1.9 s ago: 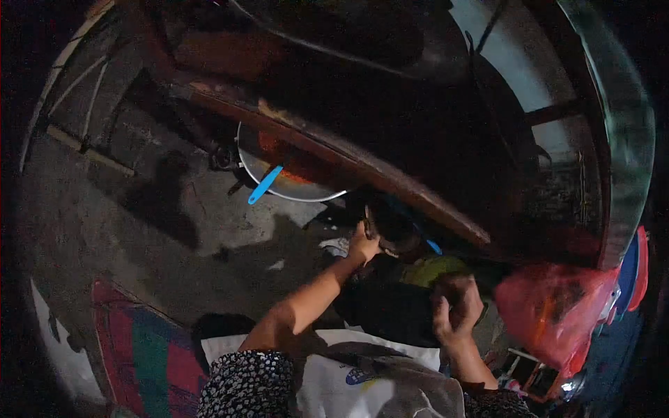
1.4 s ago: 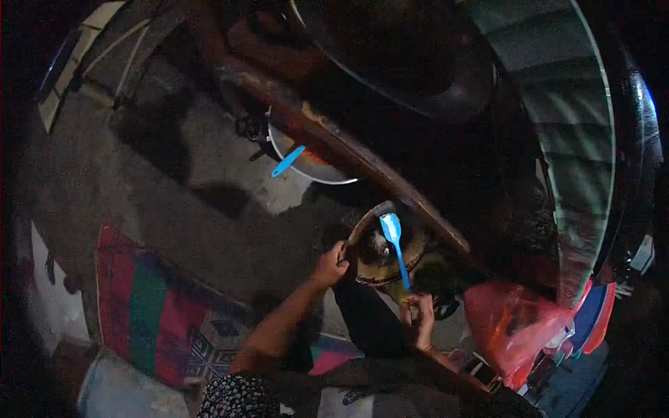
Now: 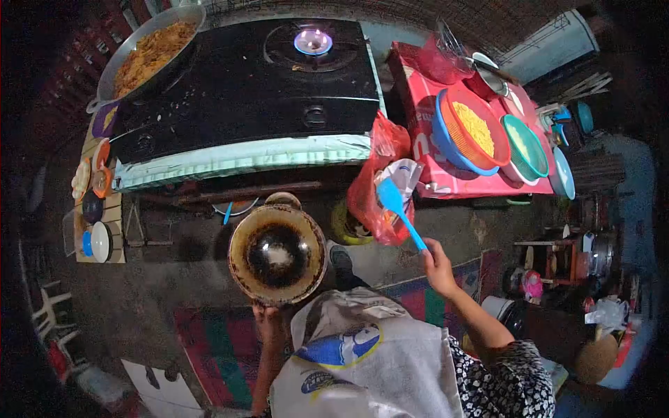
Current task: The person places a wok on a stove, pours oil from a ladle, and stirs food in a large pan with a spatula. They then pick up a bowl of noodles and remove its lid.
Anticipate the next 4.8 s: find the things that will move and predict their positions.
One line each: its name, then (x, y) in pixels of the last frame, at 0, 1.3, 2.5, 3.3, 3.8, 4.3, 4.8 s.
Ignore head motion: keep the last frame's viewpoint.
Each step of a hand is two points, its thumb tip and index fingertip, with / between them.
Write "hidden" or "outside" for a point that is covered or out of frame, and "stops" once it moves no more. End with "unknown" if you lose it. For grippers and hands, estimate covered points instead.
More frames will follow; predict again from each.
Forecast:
blackened brass-colored wok: (277, 254) (320, 216) (365, 215) (357, 225) (304, 223) (176, 195) (237, 44)
blue silicone spatula: (402, 214) (409, 244) (440, 200) (429, 211) (375, 175) (365, 147) (399, 142)
left hand: (272, 308)/(265, 302) (310, 292)/(293, 280) (360, 285)/(331, 273) (348, 295)/(316, 286) (288, 316)/(276, 306) (180, 297)/(178, 286) (173, 97)/(183, 90)
right hand: (427, 251)/(427, 241) (442, 257)/(433, 254) (460, 236)/(454, 219) (445, 238)/(442, 224) (417, 218)/(413, 231) (381, 208)/(391, 214) (394, 209)/(398, 214)

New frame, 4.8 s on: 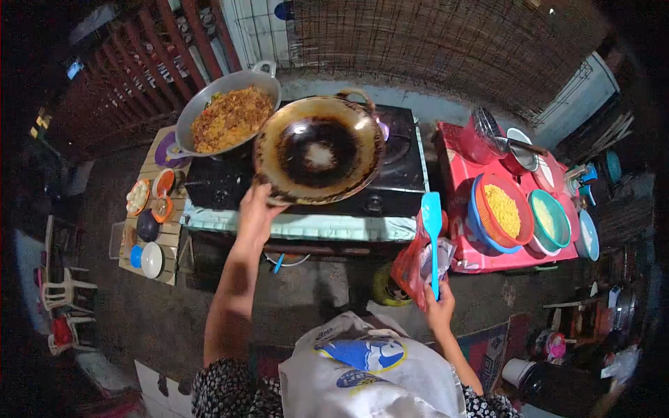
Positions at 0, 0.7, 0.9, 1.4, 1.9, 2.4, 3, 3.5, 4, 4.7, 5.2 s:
blackened brass-colored wok: (319, 150) (376, 121) (374, 121) (375, 120) (374, 119) (367, 123) stops
blue silicone spatula: (434, 242) (441, 231) (433, 229) (424, 215) (386, 130) (409, 68) (259, 307) (264, 396) (270, 399) (270, 398) (272, 379)
left hand: (265, 184)/(271, 176) (327, 124)/(326, 130) (328, 125)/(328, 129) (325, 123)/(325, 125) (327, 127)/(320, 123) (336, 136)/(325, 134) (275, 306)/(285, 304) (270, 392)/(281, 386) (275, 395)/(287, 389) (277, 394)/(289, 390) (289, 372)/(296, 369)
right hand: (426, 287)/(429, 290) (437, 273)/(439, 276) (434, 270)/(437, 271) (431, 258)/(435, 255) (401, 140)/(400, 135) (424, 92)/(421, 94) (374, 217)/(387, 207) (374, 211)/(384, 208) (369, 212)/(385, 209) (370, 212)/(383, 209) (366, 219)/(381, 215)

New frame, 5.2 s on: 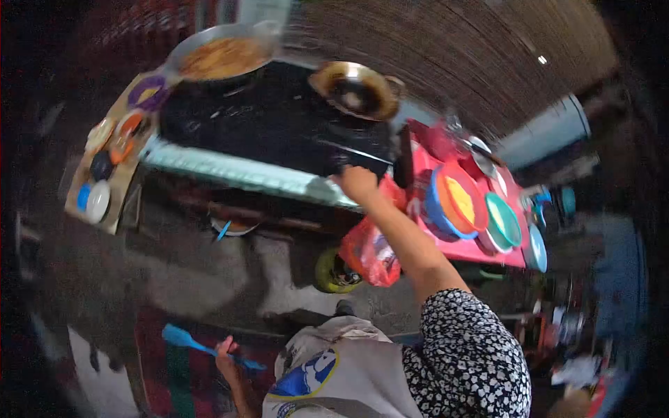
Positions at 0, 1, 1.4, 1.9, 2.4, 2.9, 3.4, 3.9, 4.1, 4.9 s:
blue silicone spatula: (208, 349) (326, 264) (319, 280) (292, 305) (234, 335) (199, 387) (224, 379) (225, 373) stops
steel ladle with round bowl: hidden (482, 167) (479, 163) (487, 167) (476, 177) (208, 220) (229, 191) (234, 187) (234, 192) (224, 207)
left hand: (228, 342)/(235, 340) (321, 255)/(334, 256) (316, 274)/(328, 274) (295, 299)/(304, 291) (237, 326)/(251, 320) (201, 380)/(212, 374) (224, 374)/(235, 370) (224, 368)/(235, 365) stops
right hand: (332, 178)/(347, 178) (485, 175)/(487, 174) (484, 159)/(484, 162) (500, 168)/(496, 174) (494, 178)/(486, 172) (237, 216)/(234, 216) (235, 189)/(239, 191) (240, 191)/(245, 195) (240, 193)/(238, 191) (241, 204)/(240, 205)

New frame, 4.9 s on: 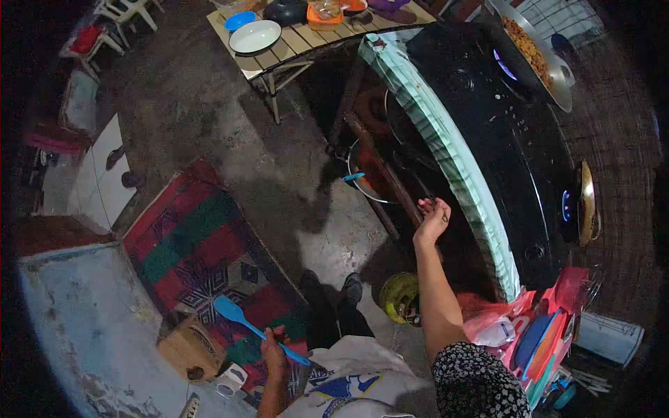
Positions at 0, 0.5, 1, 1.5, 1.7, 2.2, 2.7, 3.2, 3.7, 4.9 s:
blue silicone spatula: (258, 331) (251, 343) (268, 339) (274, 324) (272, 321) (266, 325) (269, 330) (261, 343) (265, 344) (268, 338)
steel ladle with round bowl: (420, 185) (469, 182) (617, 240) (610, 265) (619, 268) (615, 263) (586, 276) (425, 179) (421, 167) (427, 187)
left hand: (267, 328)/(280, 332) (262, 339)/(277, 342) (279, 336)/(296, 332) (283, 320)/(296, 317) (278, 317)/(295, 317) (273, 321)/(290, 319) (281, 328)/(292, 328) (266, 338)/(278, 339) (267, 341)/(280, 341) (275, 334)/(287, 339)
right hand: (442, 201)/(437, 200) (512, 219)/(502, 215) (624, 282)/(621, 276) (602, 290)/(602, 286) (605, 292)/(609, 288) (603, 284)/(606, 280) (598, 313)/(593, 310) (455, 210)/(449, 207) (430, 172)/(426, 182) (448, 201)/(444, 201)

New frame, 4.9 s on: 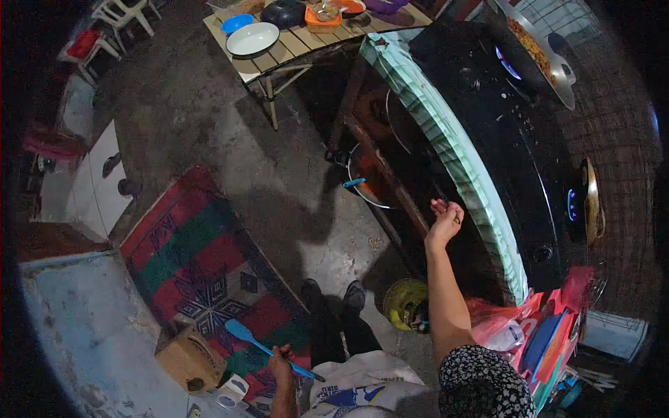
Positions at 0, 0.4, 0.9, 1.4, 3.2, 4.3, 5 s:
blue silicone spatula: (268, 350) (264, 351) (244, 339) (274, 311) (441, 298) (579, 328) (572, 265)
steel ladle with round bowl: (432, 189) (429, 201) (604, 234) (622, 276) (616, 306) (578, 336) hidden
left hand: (275, 345)/(288, 350) (271, 346)/(284, 351) (253, 332)/(269, 336) (286, 306)/(305, 311) (468, 291)/(454, 292) (581, 339)/(570, 347) (568, 299)/(555, 287)
right hand: (454, 203)/(450, 204) (461, 226)/(456, 226) (617, 280)/(611, 276) (616, 300)/(616, 296) (605, 337)/(604, 334) (578, 347)/(576, 343) (566, 312)/(560, 305)

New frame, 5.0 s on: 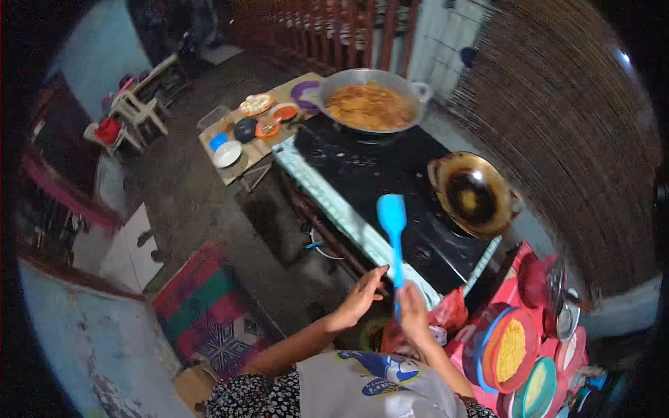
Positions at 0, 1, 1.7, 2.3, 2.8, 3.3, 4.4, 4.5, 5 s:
blue silicone spatula: (396, 249) (405, 180) stops
left hand: (374, 272)/(387, 271) (327, 303)/(328, 301) (386, 406)/(384, 403) outside outside outside outside outside (305, 360)/(300, 354)
right hand: (402, 289)/(397, 285) (358, 382)/(361, 382) outside outside outside outside outside outside outside

